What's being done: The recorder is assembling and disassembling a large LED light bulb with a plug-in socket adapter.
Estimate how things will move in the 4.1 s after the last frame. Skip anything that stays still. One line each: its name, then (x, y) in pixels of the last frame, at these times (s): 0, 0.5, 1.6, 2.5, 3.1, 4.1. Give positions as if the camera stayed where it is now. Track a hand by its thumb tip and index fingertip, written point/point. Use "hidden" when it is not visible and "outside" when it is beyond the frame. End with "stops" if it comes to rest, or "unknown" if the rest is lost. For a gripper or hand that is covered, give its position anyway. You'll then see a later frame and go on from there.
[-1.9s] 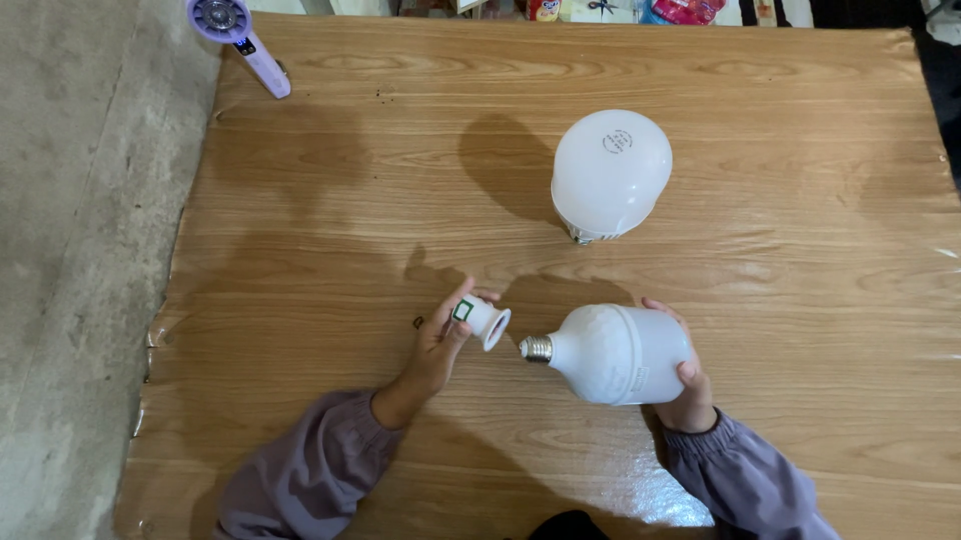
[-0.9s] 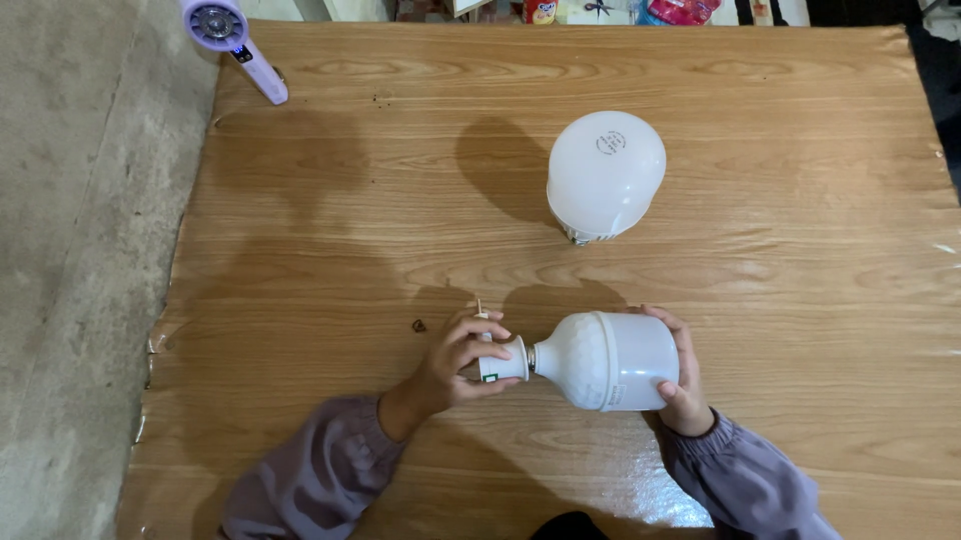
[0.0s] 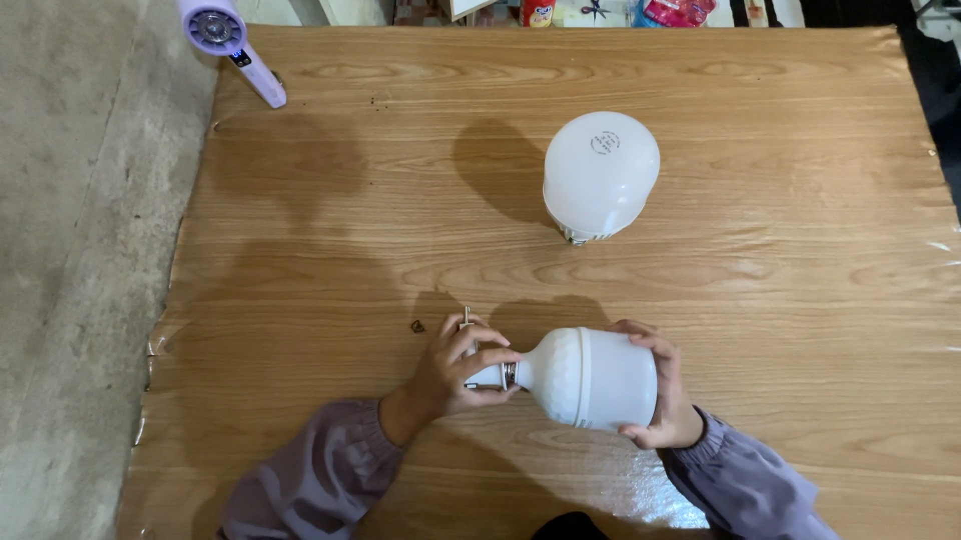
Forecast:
cracked white LED bulb with silver base: (589, 380) (585, 392) (582, 426) (619, 360) (652, 330) (611, 374)
white socket adapter with green switch: (486, 374) (487, 378) (480, 386) (480, 355) (495, 355) (505, 386)
left hand: (516, 389)/(514, 358) (516, 401)/(517, 356) (507, 425)/(513, 373) (508, 384)/(493, 330) (512, 381)/(490, 337) (520, 415)/(504, 368)
right hand: (620, 430)/(636, 340) (611, 453)/(632, 375) (606, 451)/(625, 464) (673, 394)/(666, 310) (731, 340)/(675, 283) (651, 413)/(654, 329)

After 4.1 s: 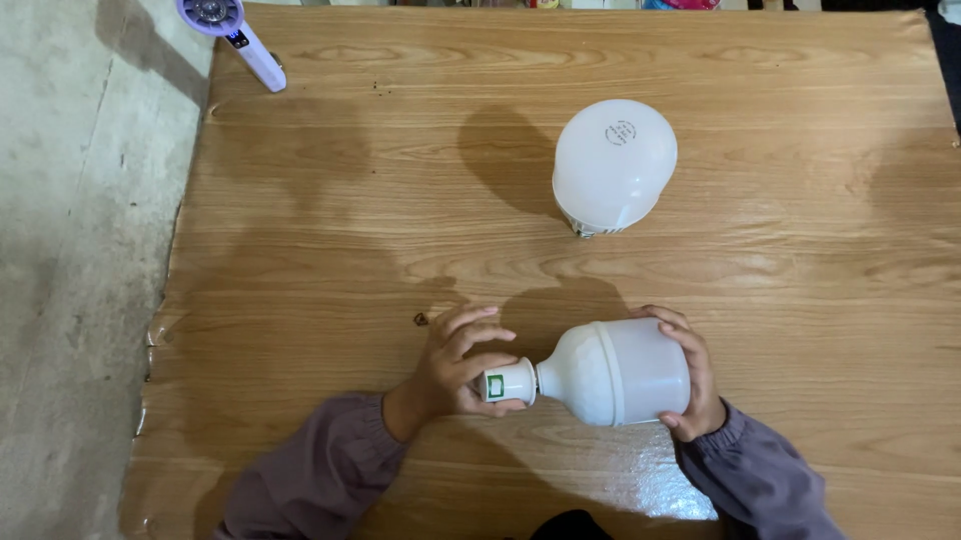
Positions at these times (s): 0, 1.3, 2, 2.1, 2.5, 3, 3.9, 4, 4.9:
cracked white LED bulb with silver base: (617, 372) (619, 369) (606, 382) (603, 384) (595, 397) (593, 394) (595, 369) (599, 371) (594, 348)
white socket adapter with green switch: (509, 382) (493, 387) (492, 381) (491, 378) (484, 381) (483, 372) (489, 352) (492, 356) (484, 351)
left hand: (523, 411)/(508, 364) (515, 415)/(502, 363) (507, 407)/(494, 366) (505, 408)/(492, 366) (498, 413)/(492, 367) (501, 393)/(493, 363) (509, 377)/(498, 345) (511, 384)/(502, 346) (507, 381)/(494, 342)
right hand: (658, 412)/(663, 327) (672, 400)/(661, 315) (640, 433)/(659, 353) (635, 445)/(658, 368) (606, 456)/(644, 408) (638, 421)/(649, 362) (610, 417)/(670, 321) (623, 436)/(663, 309) (645, 405)/(627, 329)

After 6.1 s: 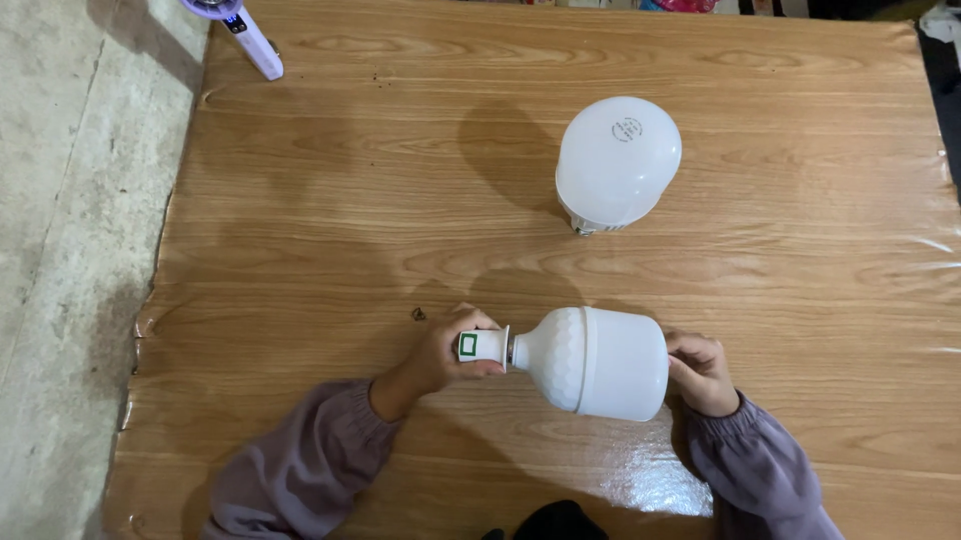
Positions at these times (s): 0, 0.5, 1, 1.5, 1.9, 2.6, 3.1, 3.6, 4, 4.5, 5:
cracked white LED bulb with silver base: (593, 361) (594, 360) (592, 348) (594, 348) (597, 348) (588, 361) (583, 364) (590, 359) (584, 356) (582, 397) (584, 395)
left hand: (504, 378)/(499, 342) (506, 377)/(501, 340) (506, 377)/(500, 336) (510, 383)/(501, 337) (509, 384)/(500, 343) (491, 354)/(493, 339) (491, 362)/(491, 340) (505, 387)/(502, 341) (493, 364)/(493, 337) (496, 378)/(492, 358) (493, 400)/(499, 357)
right hand: (662, 359)/(649, 360) (656, 355)/(654, 362) (655, 349)/(644, 369) (659, 348)/(650, 369) (646, 363)/(638, 346) (630, 408)/(619, 388) (615, 401)/(608, 379) (640, 428)/(635, 361) (631, 418)/(669, 351) (613, 463)/(627, 388) (624, 482)/(624, 360)

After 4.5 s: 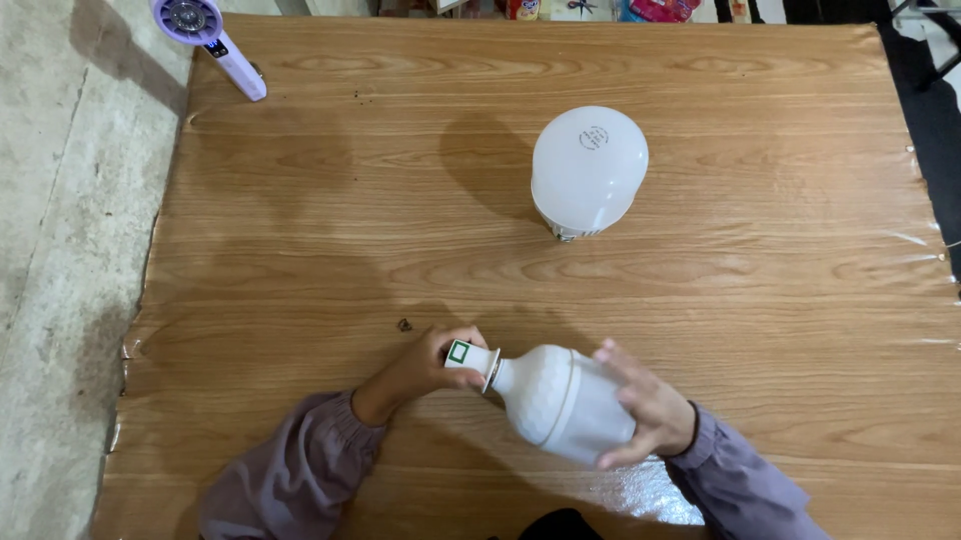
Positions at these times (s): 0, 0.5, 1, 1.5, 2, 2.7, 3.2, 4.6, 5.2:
cracked white LED bulb with silver base: (569, 402) (571, 399) (574, 397) (566, 397) (565, 399) (582, 386) (581, 399) (588, 427) (381, 187)
white socket adapter with green switch: (471, 361) (469, 371) (470, 373) (465, 359) (466, 360) (481, 384) (479, 364) (490, 415) (452, 226)
left hand: (485, 385)/(481, 366) (482, 407)/(487, 364) (486, 410)/(488, 366) (478, 387)/(481, 362) (478, 386)/(481, 364) (498, 418)/(498, 369) (492, 374)/(493, 368) (497, 449)/(524, 400) (462, 254)/(447, 216)
right hand: (603, 467)/(612, 391) (613, 485)/(609, 363) (611, 481)/(631, 324) (593, 490)/(623, 427) (578, 433)/(627, 402) (621, 427)/(621, 318) (587, 470)/(636, 394) (688, 475)/(672, 335) (625, 400)/(611, 325)

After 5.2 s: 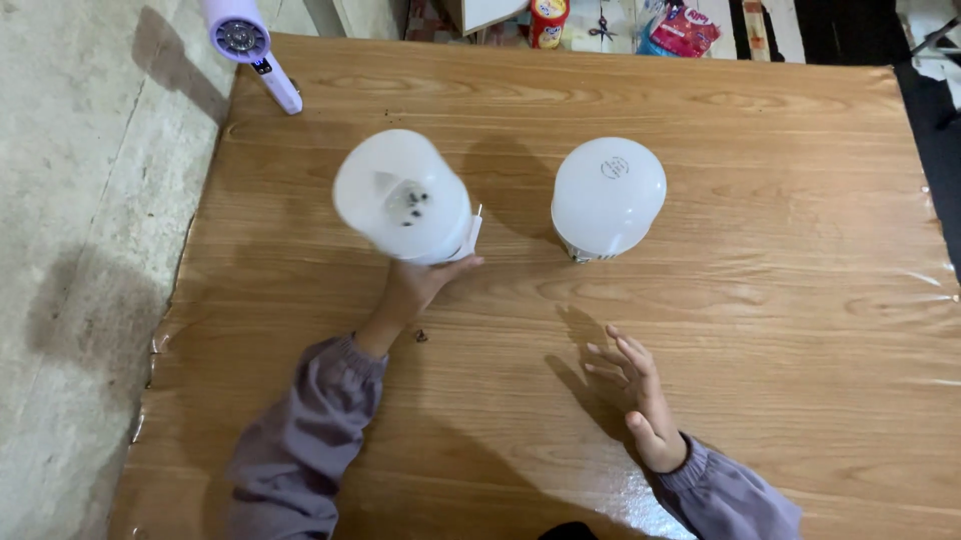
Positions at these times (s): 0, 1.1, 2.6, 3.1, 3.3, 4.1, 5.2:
cracked white LED bulb with silver base: (404, 198) (468, 204) stops
white LED bulb with red base: (608, 197) (608, 197) (614, 175) (661, 158) (715, 148) (690, 316) (677, 304)
white plug-in socket adapter: hidden hidden hidden (606, 230) (599, 245) (484, 392) (488, 366)
left hand: (478, 264)/(465, 227) (496, 246)/(477, 212) (619, 233)/(616, 216) (622, 236)/(593, 187) (613, 255)/(591, 219) (510, 420)/(498, 362) (506, 388)/(507, 363)
right hand: (632, 412)/(620, 338) (602, 402)/(593, 352) (604, 253)/(642, 157) (644, 228)/(642, 173) (706, 212)/(668, 176) (729, 380)/(660, 325) (749, 357)/(640, 328)

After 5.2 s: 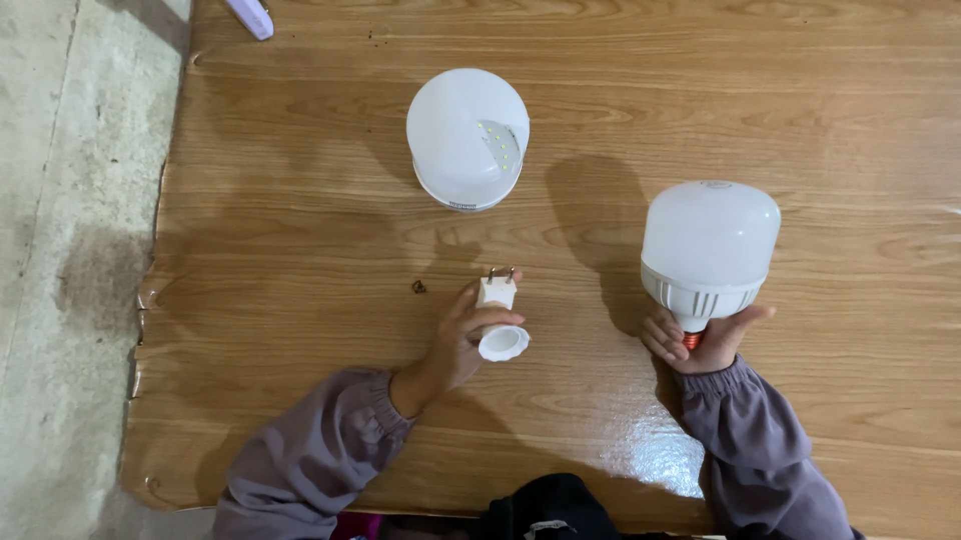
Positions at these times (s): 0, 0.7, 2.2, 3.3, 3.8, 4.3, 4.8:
white LED bulb with red base: (709, 255) (705, 256) (692, 255) (645, 325) (644, 323) (667, 302) (677, 297)
white plug-in socket adapter: (500, 321) (510, 331) (531, 328) (530, 332) (523, 326) (532, 334) (533, 333)
left hand: (519, 343)/(520, 319) (483, 312)/(556, 324) (536, 362)/(544, 338) (518, 351)/(530, 311) (517, 358)/(524, 309) (537, 360)/(523, 314) (531, 365)/(523, 315)
right hand: (778, 311)/(660, 279) (782, 291)/(652, 270) (772, 287)/(651, 276) (657, 392)/(638, 312) (658, 390)/(633, 316) (674, 366)/(639, 312) (675, 362)/(645, 308)

